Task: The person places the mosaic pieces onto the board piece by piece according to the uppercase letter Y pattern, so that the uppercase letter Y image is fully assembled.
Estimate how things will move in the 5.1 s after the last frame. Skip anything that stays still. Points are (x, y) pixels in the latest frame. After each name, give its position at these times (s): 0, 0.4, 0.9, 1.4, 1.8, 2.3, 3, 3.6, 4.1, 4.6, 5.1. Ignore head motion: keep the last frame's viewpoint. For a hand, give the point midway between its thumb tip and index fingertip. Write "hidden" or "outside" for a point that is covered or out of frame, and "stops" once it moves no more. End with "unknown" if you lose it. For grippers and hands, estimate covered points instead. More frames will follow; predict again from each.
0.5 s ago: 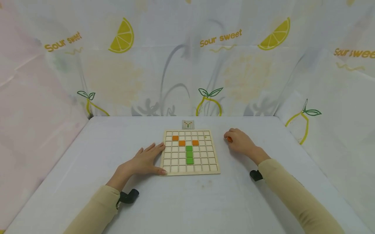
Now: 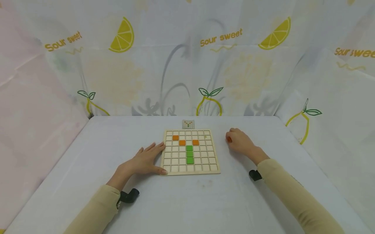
orange square mosaic tile: (229, 139) (230, 138) (230, 139) (228, 139) (225, 138) (221, 136) (215, 136) (208, 136) (203, 135) stops
right hand: (226, 142) (227, 141) (228, 142) (226, 142) (222, 140) (217, 139) (212, 138) (204, 139) (201, 138) stops

